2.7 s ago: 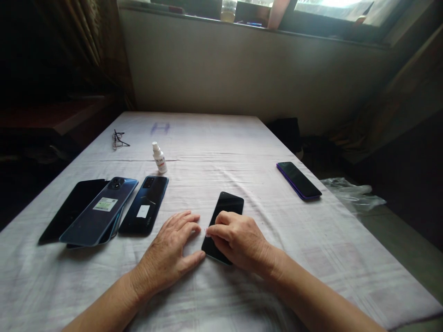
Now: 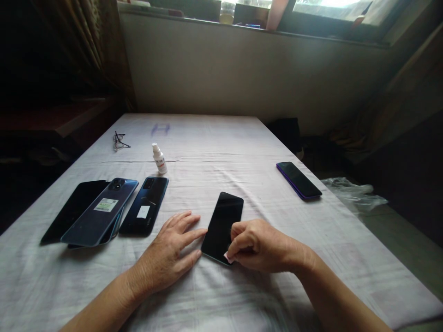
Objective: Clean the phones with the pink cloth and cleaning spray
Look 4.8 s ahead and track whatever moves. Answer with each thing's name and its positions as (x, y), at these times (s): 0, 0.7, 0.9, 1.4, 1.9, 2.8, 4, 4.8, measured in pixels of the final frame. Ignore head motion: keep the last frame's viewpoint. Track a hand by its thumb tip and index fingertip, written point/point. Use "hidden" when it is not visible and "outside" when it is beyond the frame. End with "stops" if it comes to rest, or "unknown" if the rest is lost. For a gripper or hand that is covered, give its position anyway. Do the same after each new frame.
small pink cloth: (228, 257) (221, 258) (220, 257) (231, 241) (214, 253) (217, 257) (216, 227) (217, 233)
right hand: (236, 256)/(226, 263) (231, 256)/(221, 263) (229, 258)/(219, 265) (238, 244)/(230, 248) (224, 253)/(215, 259) (227, 256)/(217, 264) (224, 229)/(215, 230) (224, 235)/(215, 238)

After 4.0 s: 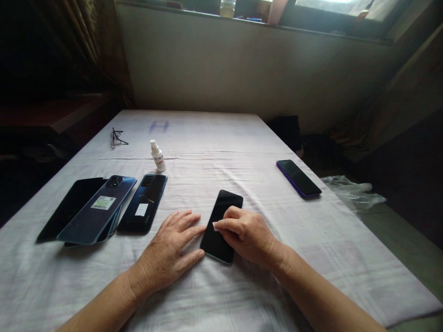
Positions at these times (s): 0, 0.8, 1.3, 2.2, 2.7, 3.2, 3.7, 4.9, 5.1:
small pink cloth: (215, 225) (216, 232) (211, 228) (231, 242) (235, 224) (238, 215) (220, 248) (209, 225) (200, 245)
left hand: (199, 248)/(207, 229) (198, 248)/(207, 230) (199, 248)/(207, 229) (198, 248)/(207, 229) (198, 247)/(207, 229) (198, 247)/(207, 229) (198, 248)/(207, 229) (193, 244)/(200, 219) (193, 243)/(200, 218)
right hand: (223, 227)/(214, 228) (223, 233)/(214, 236) (220, 229)/(211, 233) (238, 241)/(230, 247) (240, 225)/(234, 229) (242, 217)/(236, 220) (230, 243)/(221, 250) (214, 229)/(207, 232) (209, 244)/(202, 248)

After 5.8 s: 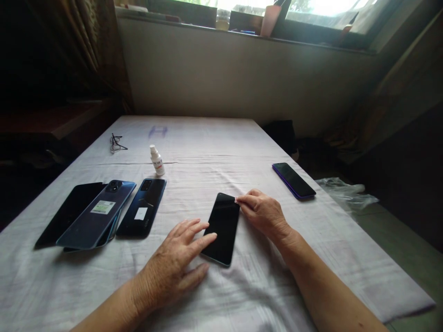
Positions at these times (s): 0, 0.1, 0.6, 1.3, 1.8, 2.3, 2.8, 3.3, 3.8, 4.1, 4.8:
black-screen smartphone with silver edge: (221, 230) (221, 230) (225, 228) (211, 225) (213, 227) (212, 227) (211, 226) (212, 228) (213, 232) (213, 232) (217, 236)
small pink cloth: (236, 200) (236, 204) (247, 195) (241, 222) (231, 202) (231, 206) (236, 221) (242, 209) (228, 226) (241, 210) (235, 216)
left hand: (201, 260)/(215, 237) (207, 272)/(223, 248) (226, 265)/(221, 217) (184, 239)/(190, 209) (185, 242)/(189, 210) (185, 242)/(189, 211) (185, 242)/(189, 211) (183, 249)/(191, 215) (190, 257)/(195, 223) (191, 254)/(194, 226) (193, 255)/(189, 258)
right hand: (239, 202)/(234, 202) (239, 208)/(233, 208) (247, 198)/(242, 197) (244, 222)/(240, 225) (235, 203)/(230, 204) (236, 207)/(230, 210) (241, 220)/(235, 224) (244, 209)/(239, 211) (235, 224)/(229, 228) (245, 213)/(239, 215) (241, 217)/(234, 218)

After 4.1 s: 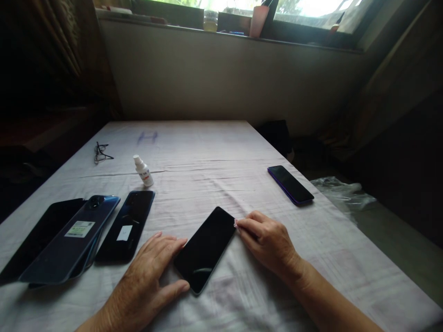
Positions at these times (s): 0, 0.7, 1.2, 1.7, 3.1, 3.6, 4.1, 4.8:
black-screen smartphone with silver edge: (206, 249) (211, 253) (212, 255) (215, 257) stops
small pink cloth: (235, 222) (230, 230) (233, 227) (224, 246) (219, 220) (213, 212) (206, 230) (200, 274)
left hand: (182, 277)/(184, 244) (183, 279)/(179, 283) (183, 282)/(181, 290) (185, 288)/(185, 297) (189, 289)/(185, 299) (187, 290)/(184, 301) (187, 289)/(184, 299) (182, 281)/(188, 289)
right hand: (240, 225)/(234, 228) (236, 231)/(228, 232) (237, 227)/(232, 231) (232, 244)/(221, 247) (224, 223)/(217, 224) (216, 213)/(211, 214) (211, 232)/(207, 235) (208, 275)/(202, 282)

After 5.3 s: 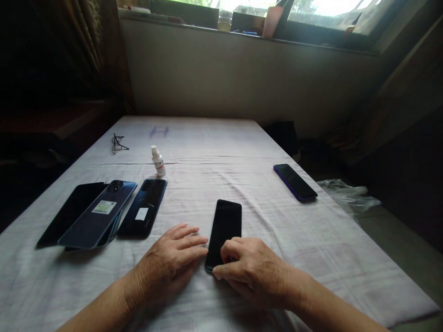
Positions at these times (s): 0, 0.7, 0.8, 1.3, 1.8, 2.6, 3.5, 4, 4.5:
black-screen smartphone with silver edge: (224, 236) (224, 236) (224, 236) (224, 236) (224, 236) (224, 236) (226, 239) (217, 214) (219, 213)
small pink cloth: (215, 273) (236, 264) (237, 254) (236, 233) (230, 238) (227, 243) (243, 201) (249, 199) (236, 196)
left hand: (191, 257)/(209, 254) (189, 259)/(212, 254) (189, 260)/(212, 254) (191, 257)/(211, 254) (190, 259)/(211, 254) (191, 259)/(211, 254) (221, 285)/(224, 243) (189, 206)/(199, 200) (206, 226)/(206, 200)
right hand: (224, 272)/(219, 280) (246, 260)/(235, 269) (247, 253)/(235, 258) (244, 235)/(234, 237) (237, 239)/(228, 244) (234, 242)/(224, 246) (246, 201)/(239, 200) (251, 199)/(244, 199) (240, 199)/(234, 199)

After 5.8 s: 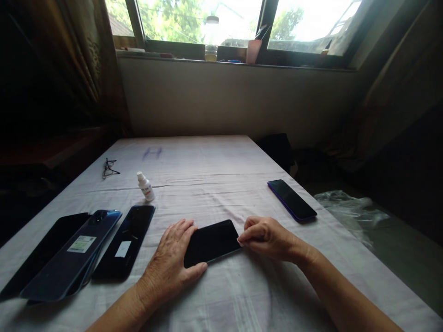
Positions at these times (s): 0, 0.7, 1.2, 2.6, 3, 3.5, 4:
small pink cloth: (239, 241) (231, 226) (231, 227) (238, 253) (239, 251) (235, 250) (231, 233)
right hand: (243, 240)/(237, 242) (238, 225)/(229, 227) (238, 227)/(229, 229) (245, 252)/(237, 258) (245, 251)/(238, 256) (244, 247)/(234, 253) (236, 234)/(230, 234)

